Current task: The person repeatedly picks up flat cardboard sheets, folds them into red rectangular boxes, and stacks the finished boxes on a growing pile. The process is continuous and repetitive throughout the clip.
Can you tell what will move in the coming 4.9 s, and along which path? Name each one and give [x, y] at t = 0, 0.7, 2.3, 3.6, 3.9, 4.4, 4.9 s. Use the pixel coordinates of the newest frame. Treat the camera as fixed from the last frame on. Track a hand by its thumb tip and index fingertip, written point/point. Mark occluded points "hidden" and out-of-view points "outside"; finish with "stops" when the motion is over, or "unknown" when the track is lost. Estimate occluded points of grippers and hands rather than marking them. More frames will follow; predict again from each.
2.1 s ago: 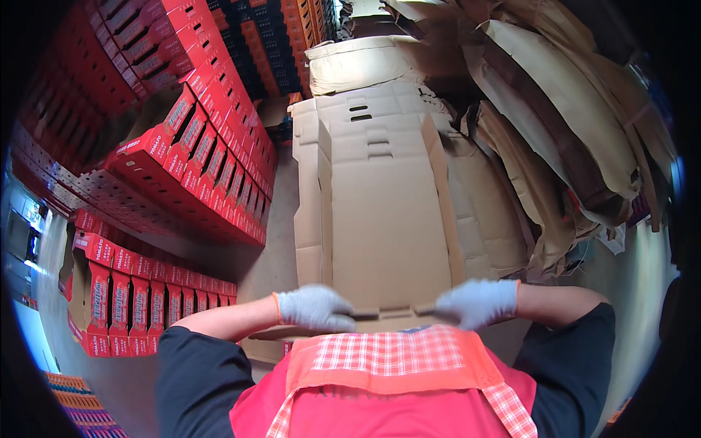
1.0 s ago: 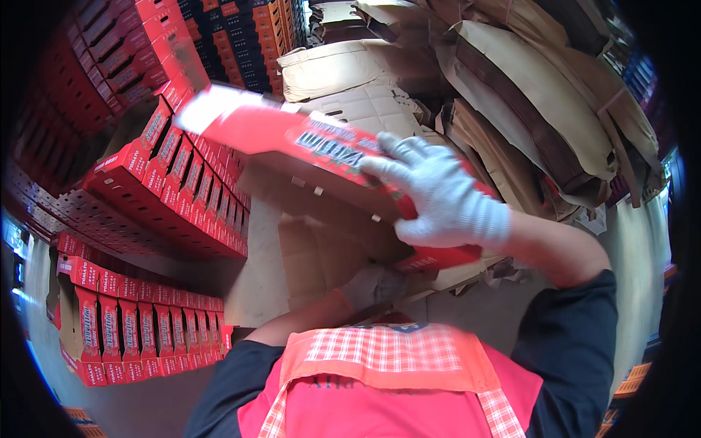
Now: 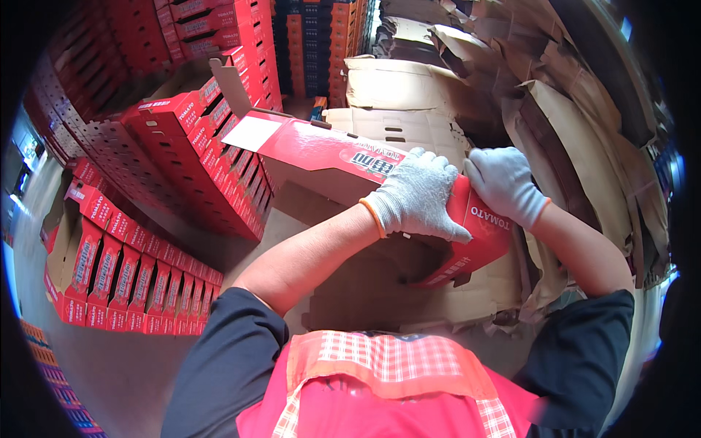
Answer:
red cardboard tomato box: [361, 197] [405, 192] [450, 172] [431, 243] [418, 258] [443, 220] [391, 226]
left hand: [463, 239]/[442, 186] [357, 318]/[370, 244] [469, 283]/[438, 207] [378, 280]/[377, 255] [327, 317]/[340, 306] [370, 247]/[366, 231] [418, 312]/[416, 276]
right hand: [466, 166]/[477, 171] [482, 174]/[478, 151] [454, 114]/[452, 101] [472, 275]/[480, 270] [462, 348]/[451, 332] [496, 241]/[489, 228] [449, 172]/[454, 155]

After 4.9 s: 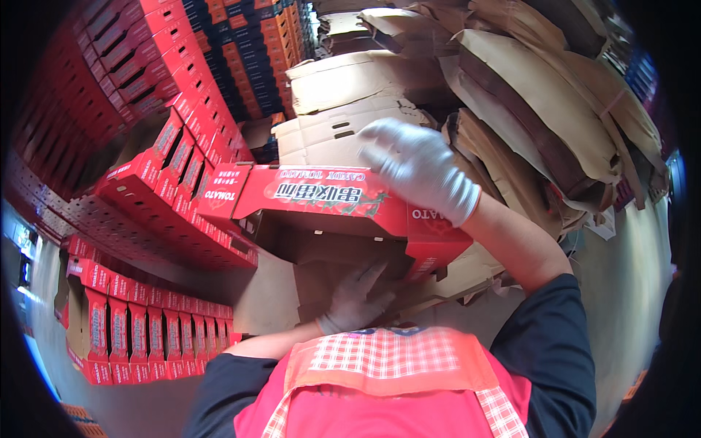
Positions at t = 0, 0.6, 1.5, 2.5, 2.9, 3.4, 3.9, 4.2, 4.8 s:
red cardboard tomato box: [334, 224] [323, 214] [372, 207] [415, 160] [379, 179] [317, 240] [212, 357] [233, 376] [255, 363]
left hand: [396, 299]/[386, 265] [426, 234]/[387, 177] [270, 316]/[239, 233] [491, 274]/[455, 199] [422, 283]/[385, 222] [309, 409]/[296, 410] [331, 405]/[325, 398] [320, 371]/[312, 368] [321, 359]/[309, 357]
right hand: [368, 156]/[371, 137] [421, 153]/[440, 155] [448, 177]/[440, 183] [436, 206]/[441, 198] [360, 250]/[347, 231] [367, 294]/[339, 263] [282, 350]/[243, 339] [283, 366]/[264, 367] [293, 356]/[282, 359]

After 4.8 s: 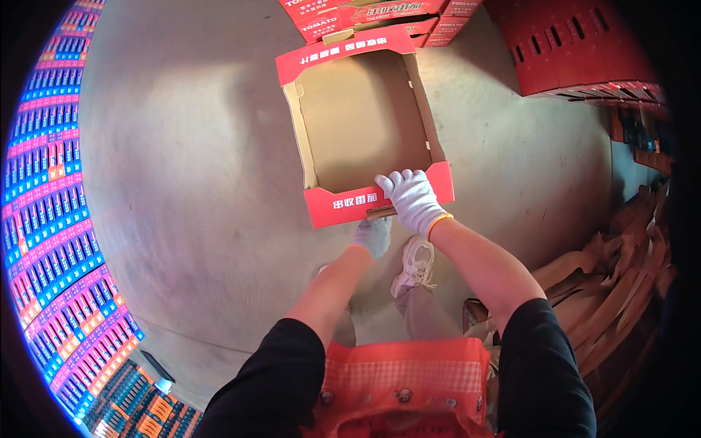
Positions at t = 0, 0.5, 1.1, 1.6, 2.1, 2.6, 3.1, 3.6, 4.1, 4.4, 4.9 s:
red cardboard tomato box: [361, 126] [361, 124] [375, 141] [426, 200] stops
left hand: [386, 231]/[385, 207] [398, 233]/[397, 214] [375, 303]/[375, 275] [303, 366]/[306, 327] unknown
right hand: [398, 203]/[385, 179] [406, 207]/[390, 181] [375, 225]/[375, 203] outside [573, 433]/[576, 432] [561, 434]/[571, 430] [577, 414]/[594, 405] unknown

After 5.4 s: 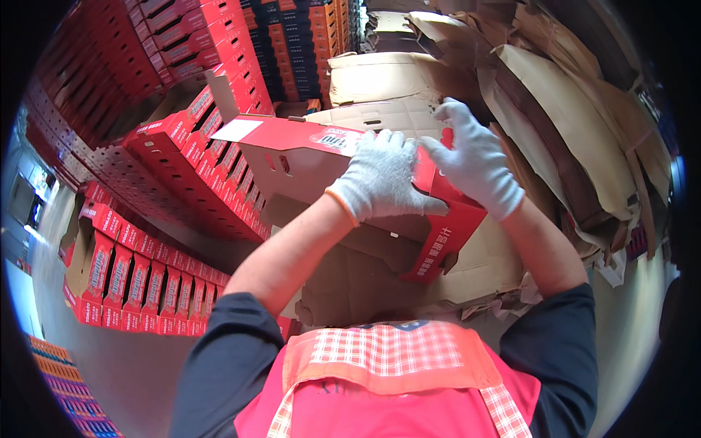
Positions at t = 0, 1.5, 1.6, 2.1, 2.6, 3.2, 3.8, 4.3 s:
red cardboard tomato box: [350, 192] [422, 165] [435, 170] [415, 159] [386, 170] [381, 235] [394, 239] [393, 215]
left hand: [442, 218]/[403, 159] [449, 274]/[458, 205] [473, 265]/[479, 199] [482, 263]/[444, 186] [437, 272]/[372, 202] [290, 261]/[311, 230] [339, 330]/[365, 295] [331, 246]/[324, 224]
right hand: [424, 142]/[443, 116] [459, 192]/[452, 194] [516, 162]/[505, 154] [426, 195]/[429, 186] [356, 119]/[358, 116] [460, 255]/[444, 243] [450, 307]/[447, 284] [449, 242]/[456, 220]

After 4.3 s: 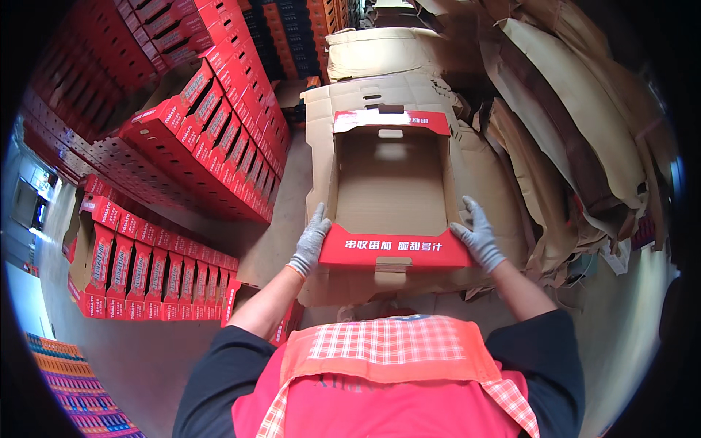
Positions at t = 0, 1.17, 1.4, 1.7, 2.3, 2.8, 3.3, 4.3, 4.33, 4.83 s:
red cardboard tomato box: [392, 192] [333, 206] [331, 202] [328, 208] [367, 174] [446, 151] [426, 152] [217, 267] [207, 279] [232, 320]
left hand: [329, 225]/[322, 202] [438, 220]/[397, 155] [438, 226]/[400, 156] [439, 212]/[392, 128] [250, 283]/[257, 217] [493, 254]/[495, 180] [499, 271]/[469, 186] [320, 354]/[310, 351] [325, 352]/[316, 350] [322, 328]/[310, 321]
right hand: [452, 221]/[459, 198] [443, 133]/[454, 126] [431, 136]/[448, 138] [397, 120]/[404, 125] [458, 152]/[451, 148] [505, 173]/[502, 162] [435, 188]/[440, 182] [302, 294]/[259, 274] [292, 300]/[248, 284] [284, 326]/[267, 326]

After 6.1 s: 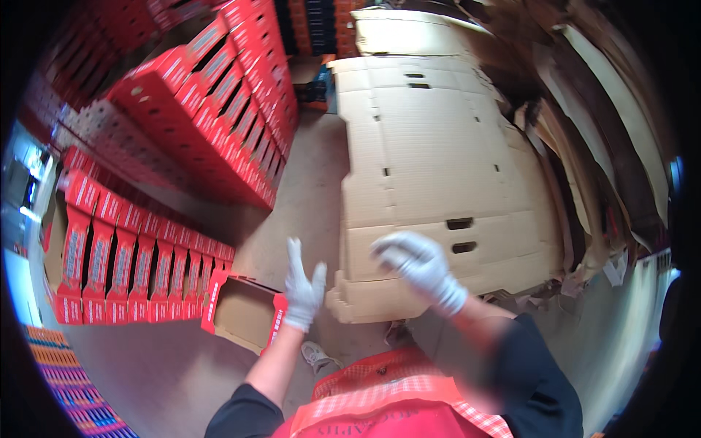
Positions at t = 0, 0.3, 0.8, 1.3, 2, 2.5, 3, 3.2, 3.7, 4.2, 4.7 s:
red cardboard tomato box: [438, 175] [444, 175] [456, 183] [456, 182] [511, 179] [486, 193] [506, 155] [506, 136] [491, 166] [455, 156] [473, 163]
left hand: [325, 269]/[287, 242] [346, 173]/[336, 185] [344, 175]/[346, 181] [420, 202]/[397, 174] [412, 189]/[411, 179] [393, 250]/[395, 228] [391, 219]/[390, 210] [453, 253]/[457, 257] [557, 227]/[516, 128] [555, 235]/[530, 150] [505, 192]/[499, 105]
right hand: [384, 259]/[377, 250] [505, 182]/[526, 171] [508, 209]/[528, 191] [453, 227]/[475, 195] [536, 206]/[541, 196] [508, 276]/[503, 242] [564, 181]/[547, 143] [580, 187]/[568, 111] [536, 107]/[550, 80] [544, 126]/[547, 120] [510, 141]/[497, 83]

